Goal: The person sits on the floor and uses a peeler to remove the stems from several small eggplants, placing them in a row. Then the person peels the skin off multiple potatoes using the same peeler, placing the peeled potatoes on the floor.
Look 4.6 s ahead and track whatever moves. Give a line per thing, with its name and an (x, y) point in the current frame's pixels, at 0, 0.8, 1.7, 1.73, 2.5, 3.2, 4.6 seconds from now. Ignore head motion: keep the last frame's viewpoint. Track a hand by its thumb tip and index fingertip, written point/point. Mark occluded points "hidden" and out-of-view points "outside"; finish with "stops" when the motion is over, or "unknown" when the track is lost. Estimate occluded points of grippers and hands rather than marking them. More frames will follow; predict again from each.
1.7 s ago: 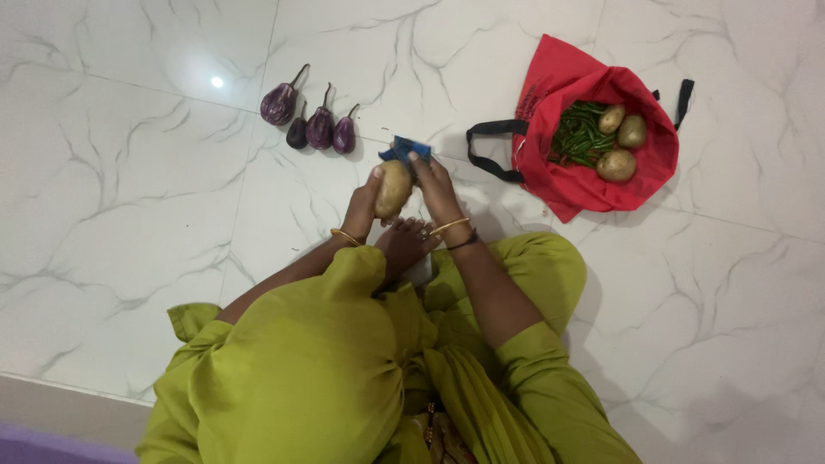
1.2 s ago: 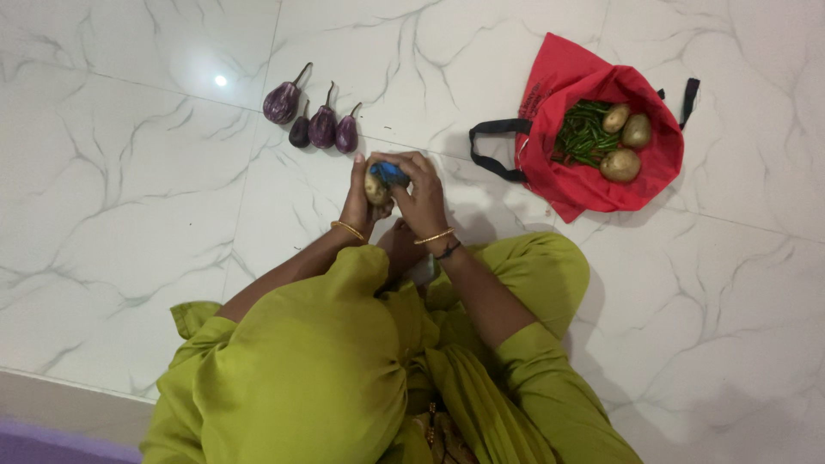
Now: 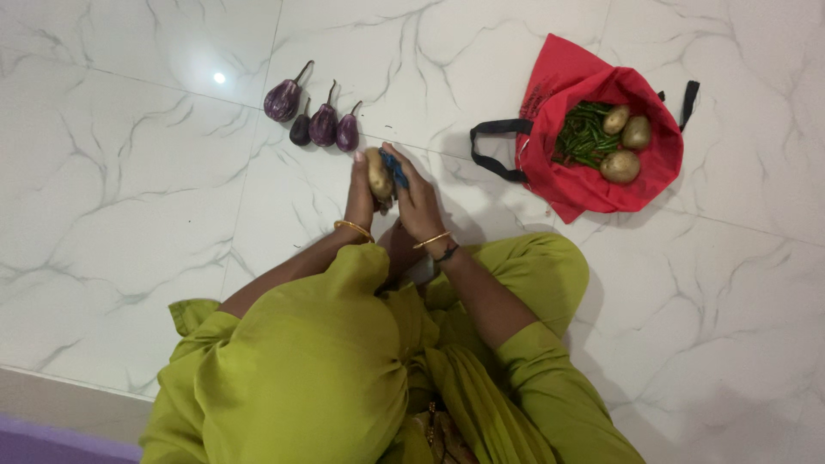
large oval potato: (379, 175) (383, 170) hidden hidden (405, 156) (407, 140) (407, 140)
medium brown potato: (620, 166) (620, 166) (620, 166) (620, 166) (620, 166) (620, 166) (482, 151)
small blue scrubbing cloth: (394, 170) (405, 167) (381, 176) (377, 179) (428, 155) (473, 125) (502, 165)
left hand: (353, 155)/(382, 166) (366, 155)/(380, 157) (362, 162)/(385, 157) (360, 161)/(384, 155) (391, 157)/(392, 148) (426, 236)/(427, 212) (415, 175)/(421, 175)
right hand: (401, 181)/(387, 142) (402, 168)/(396, 152) (386, 187)/(370, 160) (383, 188)/(368, 159) (402, 157)/(423, 139) (462, 127)/(480, 127) (482, 162)/(494, 128)

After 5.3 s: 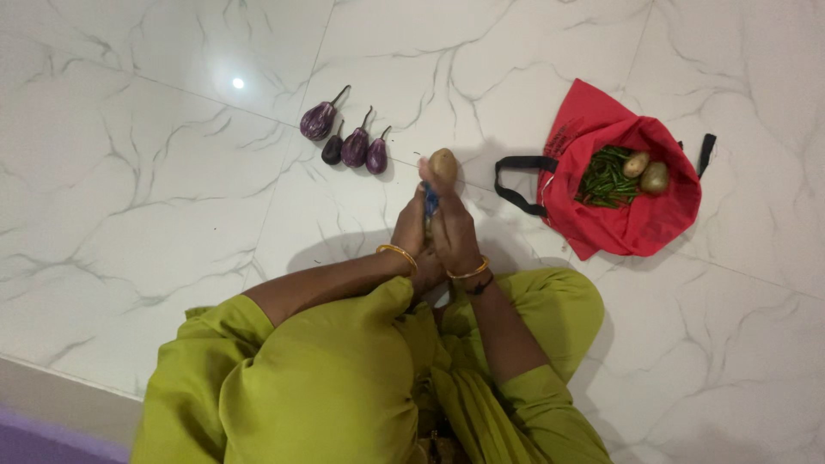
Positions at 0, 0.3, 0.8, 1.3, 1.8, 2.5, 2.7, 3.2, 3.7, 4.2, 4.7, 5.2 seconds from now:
medium brown potato: (429, 227) (428, 204) (431, 219) hidden hidden (412, 185) (410, 183) (416, 190) (422, 197) (422, 198) (421, 199) (441, 191)
small blue scrubbing cloth: (431, 201) (436, 188) (428, 188) (423, 208) (414, 204) (437, 200) (431, 196) (414, 199) (434, 184) (416, 204) (431, 193) (454, 180)
left hand: (419, 185)/(438, 210) (411, 178)/(423, 190) (418, 188)/(432, 199) (405, 180)/(423, 187) (392, 167)/(408, 172) (428, 176)/(408, 173) (430, 176)/(410, 169) (395, 171)/(411, 168) (399, 170)/(430, 197) (399, 179)/(426, 197) (408, 166)/(423, 183) (432, 186)/(437, 174)
right hand: (437, 208)/(431, 170) (444, 199)/(430, 175) (437, 199)/(424, 169) (436, 210)/(418, 181) (422, 218)/(411, 186) (442, 202)/(441, 174) (441, 201)/(444, 171) (428, 201)/(412, 178) (445, 186)/(438, 165) (432, 199)/(417, 178) (442, 197)/(435, 175) (464, 178)/(453, 160)

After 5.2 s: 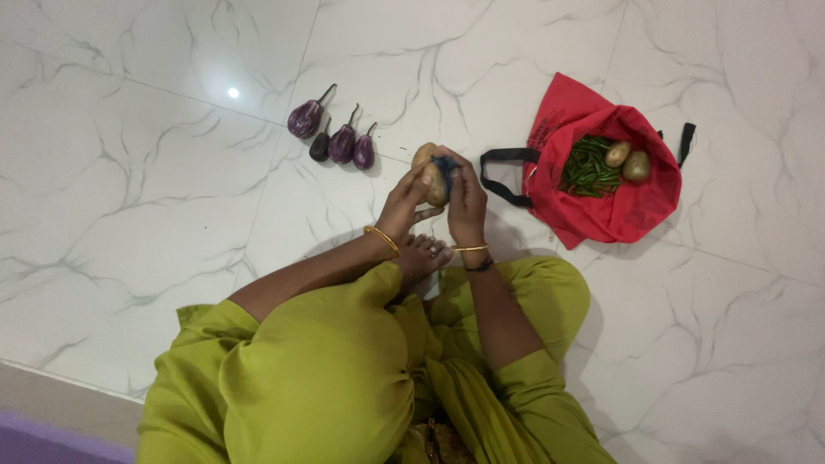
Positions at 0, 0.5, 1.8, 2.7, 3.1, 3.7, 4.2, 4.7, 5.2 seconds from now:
medium brown potato: (433, 184) hidden (412, 184) (412, 176) (426, 196) (431, 179) (455, 168) stops
small blue scrubbing cloth: (445, 171) (413, 187) (434, 177) (433, 182) (437, 172) (451, 187) (499, 174) (547, 162) (623, 167)
left hand: (424, 178)/(429, 168) (410, 181)/(431, 192) (423, 173)/(414, 174) (433, 174)/(418, 157) (412, 166)/(432, 202) (416, 182)/(417, 164) (425, 196)/(430, 189) (418, 202)/(429, 202) (418, 202)/(430, 203)
right hand: (455, 169)/(444, 151) (419, 190)/(402, 173) (441, 174)/(428, 165) (441, 184)/(439, 166) (443, 177)/(435, 167) (416, 205)/(441, 161) (442, 185)/(469, 151) (525, 152)/(540, 142) (614, 155)/(638, 139)

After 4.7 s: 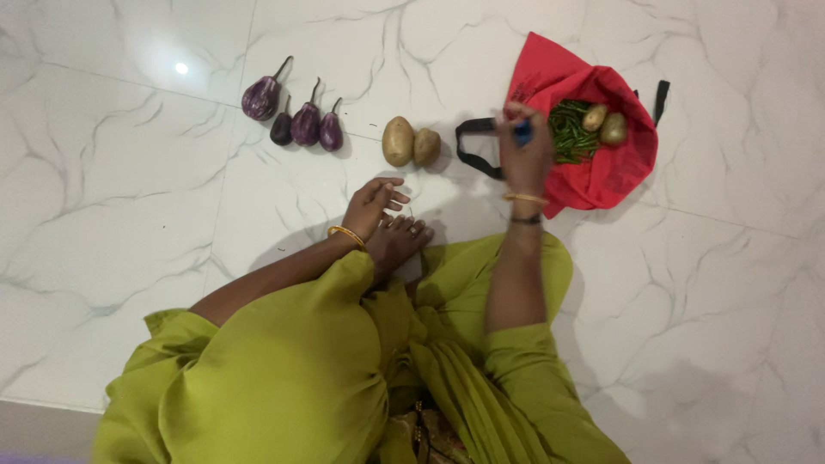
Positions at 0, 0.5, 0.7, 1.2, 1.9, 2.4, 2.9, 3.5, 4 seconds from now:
small pale potato: (594, 117) (599, 118) (600, 114) (604, 101) (379, 186) hidden hidden (380, 160) (376, 183)
small blue scrubbing cloth: (521, 131) (598, 130) (589, 125) (611, 120) (399, 157) (354, 175) (348, 174) (397, 156) (378, 165)
left hand: (389, 184)/(401, 182) (389, 184)/(403, 184) (389, 186)/(403, 186) (397, 184)/(412, 184) (364, 155)/(387, 161) (335, 146)/(366, 148) (329, 146)/(351, 144) (378, 154)/(370, 151) (359, 154)/(381, 175)
right hand: (498, 122)/(512, 111) (589, 118)/(613, 99) (574, 114)/(593, 112) (584, 105)/(616, 93) (405, 157)/(400, 125) (369, 180)/(349, 151) (362, 187)/(344, 158) (406, 152)/(395, 135) (387, 165)/(372, 147)

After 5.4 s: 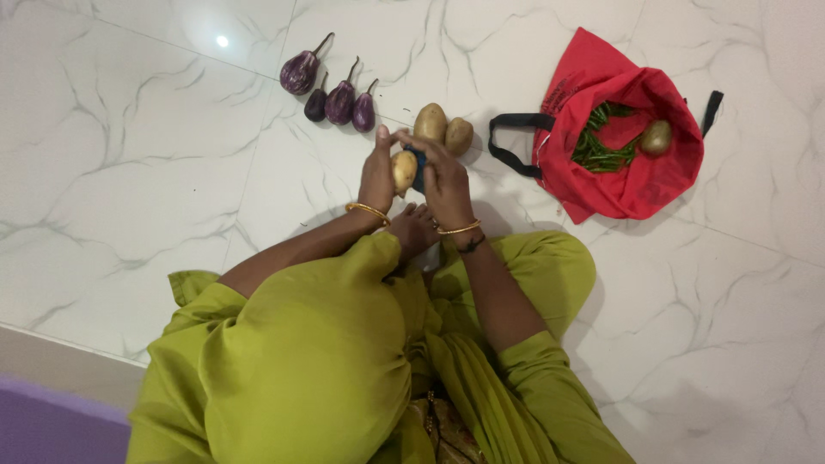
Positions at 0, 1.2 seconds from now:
small pale potato: (404, 170) (463, 174)
small blue scrubbing cloth: (418, 166) (478, 148)
left hand: (378, 132)/(405, 143) (430, 240)/(454, 219)
right hand: (425, 160)/(403, 133) (470, 155)/(473, 127)

